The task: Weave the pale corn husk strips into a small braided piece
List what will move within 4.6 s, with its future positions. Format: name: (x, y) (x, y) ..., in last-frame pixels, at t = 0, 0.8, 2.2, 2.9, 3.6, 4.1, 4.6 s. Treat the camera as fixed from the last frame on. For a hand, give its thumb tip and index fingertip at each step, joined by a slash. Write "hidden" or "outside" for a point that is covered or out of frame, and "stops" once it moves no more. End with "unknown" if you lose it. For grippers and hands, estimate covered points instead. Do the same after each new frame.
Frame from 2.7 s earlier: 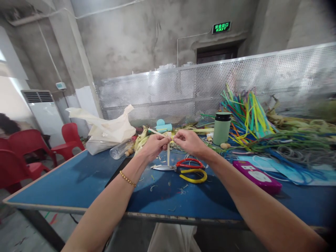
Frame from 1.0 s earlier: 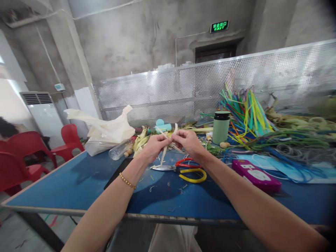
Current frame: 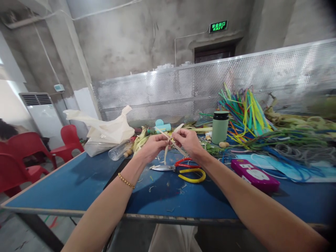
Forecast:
pale woven corn husk strips: (170, 139) (168, 139) (170, 138) (172, 140) (176, 142) (176, 143) (174, 140)
left hand: (172, 144)/(173, 141) (170, 140)/(169, 140) (172, 138)/(171, 140) (173, 144)/(170, 148) (179, 146)/(176, 152) (180, 149)/(177, 153) (175, 145)/(174, 144)
right hand: (172, 133)/(175, 139) (169, 140)/(172, 142) (171, 135)/(174, 139) (174, 133)/(180, 142) (172, 135)/(175, 138) (173, 135)/(175, 138) (178, 130)/(178, 132)

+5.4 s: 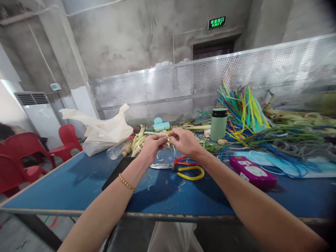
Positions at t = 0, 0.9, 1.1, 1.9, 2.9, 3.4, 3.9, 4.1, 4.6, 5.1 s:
pale woven corn husk strips: (169, 138) (168, 139) (169, 140) (167, 138) (175, 142) (174, 142) (172, 141) (171, 141) (166, 140) (166, 139)
left hand: (169, 139)/(168, 138) (169, 140)/(167, 140) (170, 141)/(169, 140) (169, 138)/(167, 139) (178, 147)/(177, 149) (178, 146)/(176, 150) (175, 141)/(173, 148) (175, 142)/(172, 147) (168, 140)/(166, 142) (167, 141)/(166, 140)
right hand: (171, 138)/(169, 138) (171, 137)/(170, 139) (172, 137)/(171, 140) (169, 139)/(171, 145) (172, 136)/(176, 137) (170, 136)/(174, 136) (171, 134)/(173, 135) (171, 135)/(169, 136) (168, 139)/(166, 141) (169, 138)/(166, 141)

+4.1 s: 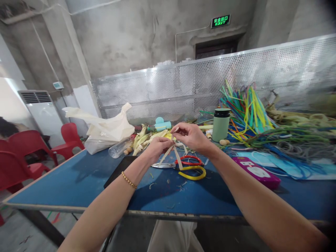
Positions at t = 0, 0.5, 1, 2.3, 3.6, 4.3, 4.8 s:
pale woven corn husk strips: (174, 141) (168, 139) (168, 139) (163, 138) (171, 137) stops
left hand: (177, 142)/(174, 147) (170, 139)/(168, 141) (169, 140)/(169, 140) (168, 137)/(164, 136) (172, 137)/(172, 136) stops
right hand: (173, 134)/(172, 135) (171, 138)/(168, 140) (172, 138)/(169, 140) (169, 143)/(163, 141) (171, 132)/(175, 134) (172, 133)/(175, 134) (172, 135)/(175, 135)

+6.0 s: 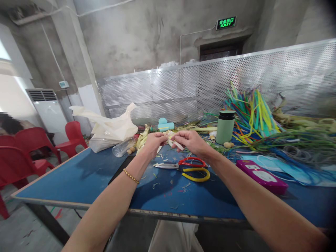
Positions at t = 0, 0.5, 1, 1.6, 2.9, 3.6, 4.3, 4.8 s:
left hand: (170, 139)/(168, 142) (172, 141)/(171, 141) (172, 142)/(170, 141) (175, 143)/(173, 145) (178, 143)/(173, 143) (177, 145)/(173, 143) (171, 141)/(168, 139) (174, 143)/(171, 142)
right hand: (173, 138)/(172, 141) (174, 141)/(169, 140) (174, 138)/(177, 146) (176, 138)/(175, 139) (175, 141)/(178, 142) (174, 142)/(177, 144) (182, 136)/(177, 138) (178, 134)/(179, 140)

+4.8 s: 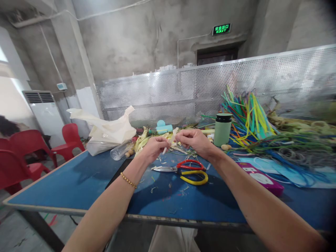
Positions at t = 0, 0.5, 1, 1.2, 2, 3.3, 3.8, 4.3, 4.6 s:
pale woven corn husk strips: (172, 141) (172, 142) (172, 142) (173, 142) (171, 142) (175, 149) (175, 144) stops
left hand: (172, 146)/(169, 145) (172, 146)/(169, 145) (171, 146)/(169, 145) (172, 146)/(170, 145) (175, 145)/(170, 145) (179, 153)/(175, 152) (179, 147)/(175, 148) (177, 144)/(173, 149) (177, 144)/(173, 149)
right hand: (176, 137)/(177, 144) (176, 140)/(178, 144) (175, 141)/(179, 145) (175, 142)/(178, 145) (174, 142)/(173, 143) (178, 132)/(176, 131) (176, 140)/(179, 146) (176, 138)/(179, 144) (176, 137)/(179, 143)

